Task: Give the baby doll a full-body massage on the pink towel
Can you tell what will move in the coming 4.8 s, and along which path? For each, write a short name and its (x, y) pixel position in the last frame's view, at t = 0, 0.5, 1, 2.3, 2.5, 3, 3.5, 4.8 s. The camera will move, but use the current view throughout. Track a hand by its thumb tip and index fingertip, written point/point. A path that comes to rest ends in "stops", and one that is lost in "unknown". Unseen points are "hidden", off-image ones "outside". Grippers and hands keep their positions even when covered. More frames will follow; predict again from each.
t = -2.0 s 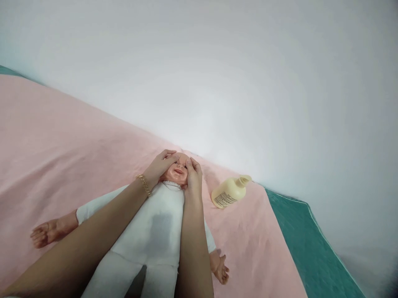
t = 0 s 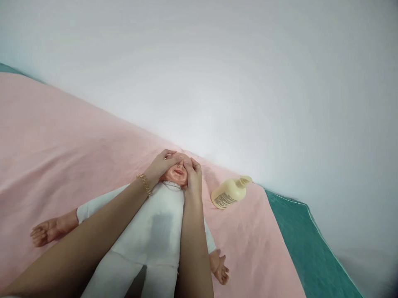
left hand: (183, 156)/(177, 153) (177, 153)/(177, 152) (181, 154)/(177, 153) (177, 165)/(178, 161) (176, 177)/(171, 159) (174, 175)/(170, 157) (170, 169)/(169, 156) (168, 166)/(168, 157)

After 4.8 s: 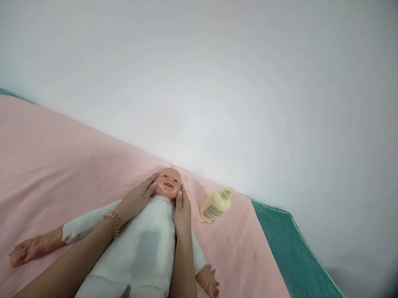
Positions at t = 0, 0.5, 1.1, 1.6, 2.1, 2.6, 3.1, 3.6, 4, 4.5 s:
left hand: (157, 181)/(158, 172) (164, 188)/(161, 172) (157, 181)/(158, 172) (165, 189)/(162, 172) (161, 185)/(159, 171) (159, 182)/(158, 172) (163, 189)/(159, 172) (159, 183)/(158, 172) (162, 184)/(160, 171) (164, 188)/(160, 172)
right hand: (180, 189)/(181, 182) (167, 192)/(181, 182) (180, 188)/(181, 182) (169, 191)/(182, 182) (175, 190)/(182, 182) (176, 188)/(181, 182) (169, 191)/(182, 182) (178, 189)/(182, 181) (173, 189)/(181, 181) (170, 191)/(181, 181)

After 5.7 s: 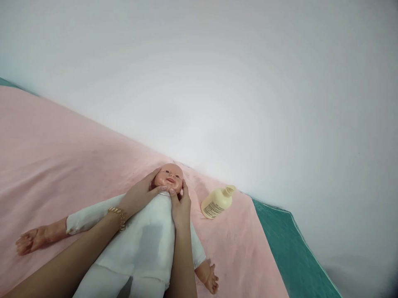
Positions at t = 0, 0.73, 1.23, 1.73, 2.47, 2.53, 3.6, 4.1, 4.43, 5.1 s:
left hand: (166, 183)/(163, 168) (159, 177)/(160, 168) (159, 170)/(157, 158) (216, 182)/(215, 191) (232, 185)/(228, 183) (233, 186)/(228, 183) outside/(200, 218) (131, 179)/(146, 177) (155, 208)/(163, 208) (160, 251)/(173, 237)
right hand: (171, 187)/(183, 177) (183, 184)/(183, 177) (212, 191)/(215, 182) (234, 203)/(238, 188) (228, 201)/(235, 187) (230, 200)/(236, 187) unknown

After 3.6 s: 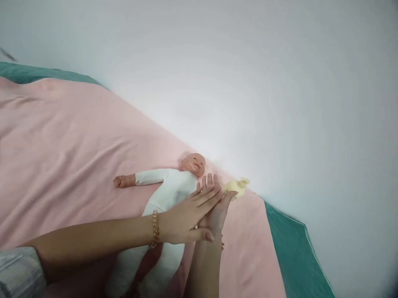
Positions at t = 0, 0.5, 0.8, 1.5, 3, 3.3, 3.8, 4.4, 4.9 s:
left hand: (216, 236)/(222, 189) (178, 156)/(183, 159) (192, 178)/(194, 181) (188, 210)/(196, 205) (179, 188)/(187, 183) (181, 218)/(189, 218) (181, 192)/(188, 182) (166, 179)/(174, 173) (170, 177)/(176, 171)

